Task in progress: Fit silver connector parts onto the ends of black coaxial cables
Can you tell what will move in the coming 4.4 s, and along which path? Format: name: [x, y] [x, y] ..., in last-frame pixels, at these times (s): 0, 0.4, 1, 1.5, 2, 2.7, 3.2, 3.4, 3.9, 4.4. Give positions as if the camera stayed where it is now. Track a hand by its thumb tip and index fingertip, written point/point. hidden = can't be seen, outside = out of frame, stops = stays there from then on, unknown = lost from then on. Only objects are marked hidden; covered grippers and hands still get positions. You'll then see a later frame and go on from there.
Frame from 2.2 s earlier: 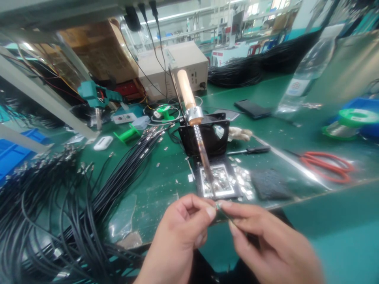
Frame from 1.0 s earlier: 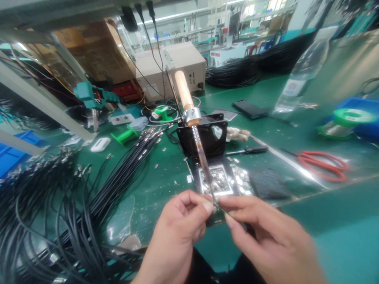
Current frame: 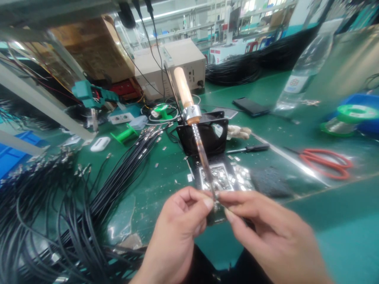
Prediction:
black coaxial cable with silver connector: [216, 202] [216, 202] [217, 201] [217, 201] [218, 204] [221, 218] [228, 247] [231, 252] [234, 260] [236, 259]
left hand: [218, 199]/[206, 212] [217, 196]/[206, 210] [218, 196]/[207, 210] [218, 197]/[208, 210] [218, 200]/[206, 212] [218, 217]/[213, 228] [228, 252]/[227, 257] [231, 256]/[231, 263] [233, 259]/[233, 268] [238, 259]/[236, 265]
right hand: [231, 211]/[229, 219] [231, 210]/[229, 219] [229, 206]/[226, 215] [229, 207]/[226, 214] [230, 210]/[226, 217] [242, 228]/[240, 233] [232, 240]/[236, 253] [236, 246]/[241, 257] [244, 251]/[248, 268] [244, 258]/[250, 270]

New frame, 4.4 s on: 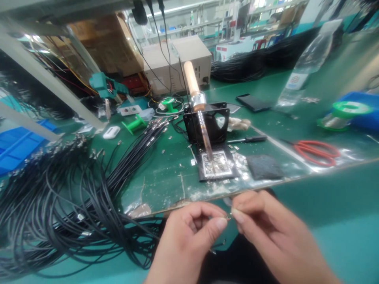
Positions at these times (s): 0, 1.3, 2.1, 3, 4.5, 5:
black coaxial cable with silver connector: [229, 217] [224, 208] [220, 194] [218, 187] [225, 195] [224, 193]
left hand: [230, 216]/[228, 222] [228, 207]/[215, 214] [222, 192]/[211, 201] [220, 184]/[209, 194] [227, 191]/[221, 201] [227, 194]/[217, 203]
right hand: [235, 215]/[239, 224] [228, 202]/[231, 212] [235, 201]/[230, 209] [235, 193]/[229, 203] [229, 188]/[232, 200] [227, 187]/[231, 200]

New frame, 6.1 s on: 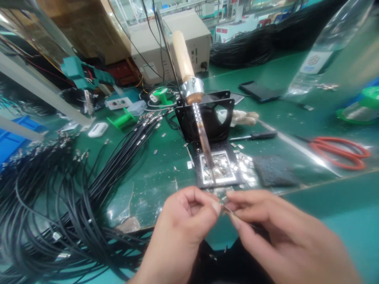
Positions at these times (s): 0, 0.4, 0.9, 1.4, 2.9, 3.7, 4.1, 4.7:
black coaxial cable with silver connector: [223, 203] [221, 199] [219, 194] [217, 189] [216, 186] [218, 191] [216, 186] [217, 187]
left hand: [224, 203]/[215, 213] [222, 198]/[214, 210] [219, 194]/[214, 205] [216, 189]/[211, 201] [215, 187]/[210, 199] [218, 191]/[211, 202] [217, 187]/[209, 198] [216, 186]/[209, 197]
right hand: [229, 206]/[230, 206] [239, 208]/[233, 219] [234, 207]/[231, 215] [233, 197]/[227, 207] [232, 196]/[228, 207] [235, 201]/[231, 212] [231, 195]/[227, 204] [231, 193]/[226, 203]

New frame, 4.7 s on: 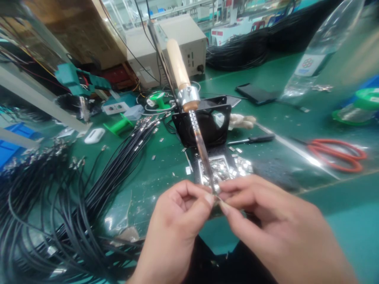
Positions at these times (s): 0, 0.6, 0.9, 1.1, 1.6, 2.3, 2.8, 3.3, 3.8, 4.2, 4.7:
left hand: [216, 194]/[209, 206] [218, 201]/[209, 213] [220, 199]/[206, 213] [218, 197]/[206, 210] [218, 194]/[206, 207] stops
right hand: [231, 201]/[226, 212] [233, 209]/[229, 223] [232, 208]/[227, 217] [230, 205]/[225, 214] [231, 204]/[229, 217] [230, 203]/[229, 215] [228, 205]/[227, 215] [228, 203]/[226, 212] [229, 206]/[226, 216] [231, 203]/[225, 214] [229, 201]/[222, 211]

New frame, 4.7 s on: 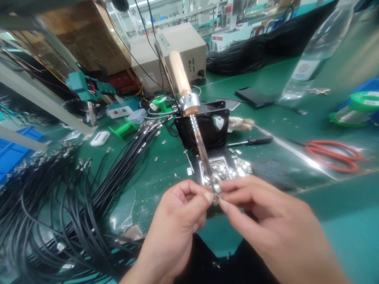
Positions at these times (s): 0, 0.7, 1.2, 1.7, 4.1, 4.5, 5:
black coaxial cable with silver connector: [216, 194] [216, 194] [216, 195] [216, 195] hidden [192, 237] [182, 224]
dark grey sponge pad: [272, 174] [272, 174] [272, 174] [272, 174] [270, 175] [286, 191] [213, 215]
right hand: [228, 199]/[222, 208] [228, 201]/[225, 212] [225, 199]/[223, 210] [226, 201]/[222, 210] [272, 172]/[280, 171] [290, 187]/[289, 170] [226, 201]/[223, 189]

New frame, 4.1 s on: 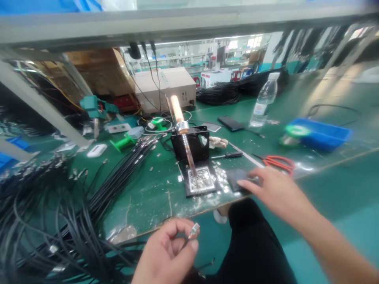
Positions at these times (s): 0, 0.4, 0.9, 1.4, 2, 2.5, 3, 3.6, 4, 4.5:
black coaxial cable with silver connector: hidden [182, 223] [175, 212] [185, 230] [201, 225] [210, 238] [208, 236] [208, 240] stops
dark grey sponge pad: [239, 179] [245, 185] [198, 201] [201, 210] [236, 186] [237, 177] stops
right hand: [242, 178]/[249, 178] [248, 184]/[251, 175] [207, 195]/[207, 191] [212, 207]/[208, 202] [239, 183]/[241, 178] [231, 226]/[227, 223] [210, 232]/[213, 251] [206, 232]/[214, 251] [209, 233]/[216, 251] [210, 234]/[218, 253]

